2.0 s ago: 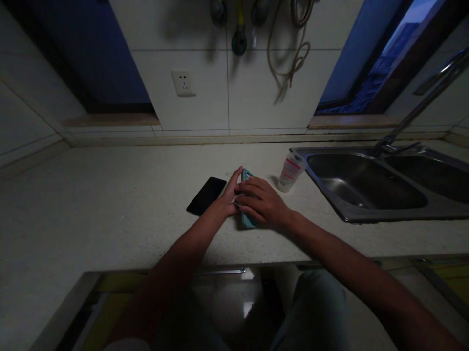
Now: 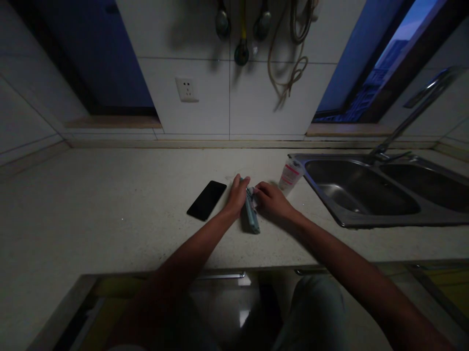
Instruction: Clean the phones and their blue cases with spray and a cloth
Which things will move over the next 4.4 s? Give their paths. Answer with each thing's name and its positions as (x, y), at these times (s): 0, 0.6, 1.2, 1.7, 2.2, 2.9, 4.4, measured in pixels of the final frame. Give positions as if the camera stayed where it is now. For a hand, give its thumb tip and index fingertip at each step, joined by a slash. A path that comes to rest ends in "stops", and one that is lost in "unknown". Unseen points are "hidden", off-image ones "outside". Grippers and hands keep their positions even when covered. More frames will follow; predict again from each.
white smartphone with black screen: (207, 200) (207, 200) (211, 202) (226, 191) (241, 204) (238, 198) (243, 206)
small white cleaning cloth: (254, 197) (261, 178) (256, 184) (253, 198) (252, 186) (236, 209) (245, 177)
right hand: (254, 189)/(253, 194) (266, 178)/(266, 184) (261, 183)/(260, 189) (254, 187)/(253, 192) (254, 189)/(250, 179) (245, 224)/(242, 225) (251, 193)/(244, 179)

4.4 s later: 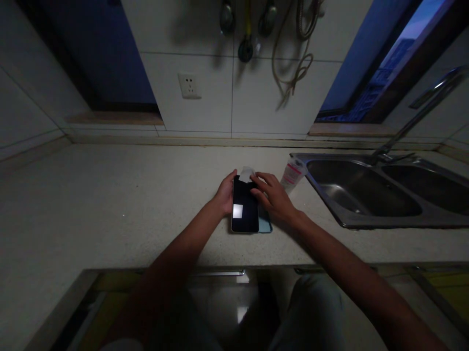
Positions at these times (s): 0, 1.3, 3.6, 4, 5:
white smartphone with black screen: (245, 205) (244, 203) (241, 185) (230, 188) (244, 198)
small white cleaning cloth: (247, 175) (250, 179) (251, 191) (238, 195) (252, 174)
right hand: (252, 191)/(246, 177) (257, 186)/(255, 178) (254, 196)/(255, 199) (245, 208)/(241, 205) (256, 184)/(251, 177)

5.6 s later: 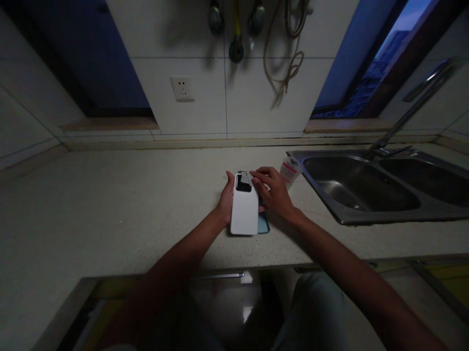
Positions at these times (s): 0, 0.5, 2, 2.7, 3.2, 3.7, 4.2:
white smartphone with black screen: (245, 204) (245, 205) (237, 198) (239, 200) (242, 203) (240, 200) (242, 206)
small white cleaning cloth: (246, 178) (231, 192) (233, 206) (250, 177) (244, 175) (232, 209) (237, 189)
left hand: (230, 173)/(258, 179) (227, 171)/(255, 175) (222, 168)/(251, 170) (225, 168)/(254, 172) (235, 172)/(257, 177) (228, 168)/(258, 176) (235, 172)/(255, 183)
right hand: (254, 180)/(248, 174) (240, 204)/(229, 200) (243, 211)/(236, 211) (256, 184)/(250, 180) (251, 183)/(243, 176) (241, 214)/(233, 214) (249, 190)/(241, 185)

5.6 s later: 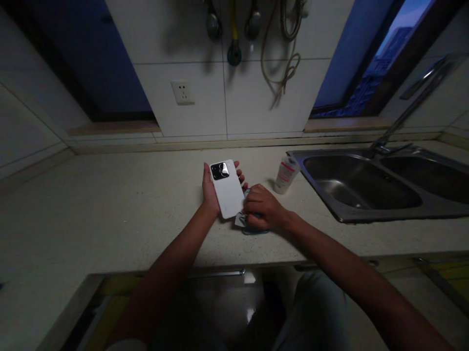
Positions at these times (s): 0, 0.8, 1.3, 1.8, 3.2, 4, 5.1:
white smartphone with black screen: (227, 188) (224, 188) (225, 190) hidden (230, 205) (235, 209) (237, 184)
blue phone case: (254, 228) (254, 228) (254, 228) (250, 212) (240, 207) (231, 211) (236, 185)
small white cleaning cloth: (241, 219) (258, 181) (264, 191) hidden hidden hidden hidden
left hand: (206, 164)/(236, 162) (203, 161)/(232, 162) (216, 159)/(236, 168) unknown
right hand: (246, 213)/(245, 216) (262, 182)/(256, 178) (261, 183)/(268, 184) (257, 198)/(262, 201) (246, 195)/(249, 197) (237, 205)/(240, 200) (239, 207)/(245, 191)

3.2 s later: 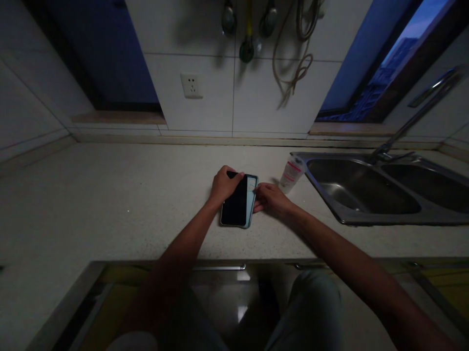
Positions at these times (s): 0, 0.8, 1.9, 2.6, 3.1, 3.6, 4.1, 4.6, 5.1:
white smartphone with black screen: (234, 201) (239, 205) (243, 180) (231, 194) (229, 197) (230, 200) (228, 198) (228, 198) (233, 199)
blue phone case: (249, 201) (241, 206) (244, 181) (231, 195) (230, 199) (230, 201) (228, 199) (228, 199) (234, 200)
left hand: (242, 174)/(236, 175) (246, 174)/(236, 172) (225, 166)/(224, 165) (244, 178)/(222, 168) (240, 186)/(225, 174) (240, 188)/(227, 178) (203, 177)/(206, 178) (213, 178)/(211, 180) (243, 194)/(226, 178)
right hand: (251, 191)/(254, 194) (243, 201)/(245, 196) (244, 203)/(250, 188) (241, 218)/(235, 205) (257, 184)/(256, 188) (260, 190)/(258, 193) (261, 190)/(267, 200) stops

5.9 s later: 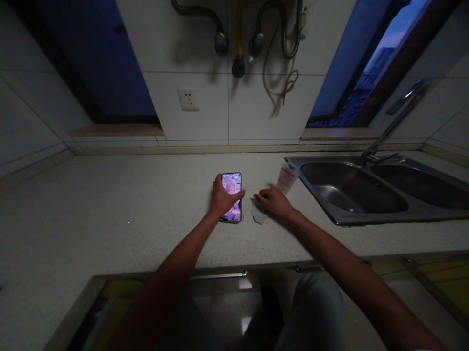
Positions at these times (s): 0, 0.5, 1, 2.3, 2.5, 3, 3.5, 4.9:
white smartphone with black screen: (232, 198) (232, 197) (230, 194) (237, 194) (239, 195) (239, 196) (238, 196) (237, 189)
blue phone case: (232, 199) (233, 198) (232, 195) (238, 195) (240, 196) (239, 197) (238, 197) (239, 187)
left hand: (242, 192)/(223, 175) (242, 191)/(225, 174) (239, 181)/(224, 178) (236, 180)/(232, 178) (241, 183)/(234, 177) (236, 184)/(231, 181) (236, 184)/(233, 185) (252, 195)/(236, 183)
right hand: (254, 195)/(261, 205) (254, 196)/(261, 206) (255, 205)/(258, 203) (248, 213)/(247, 205) (249, 213)/(247, 205) (251, 211)/(246, 205) (251, 212)/(246, 206) (249, 203)/(241, 195)

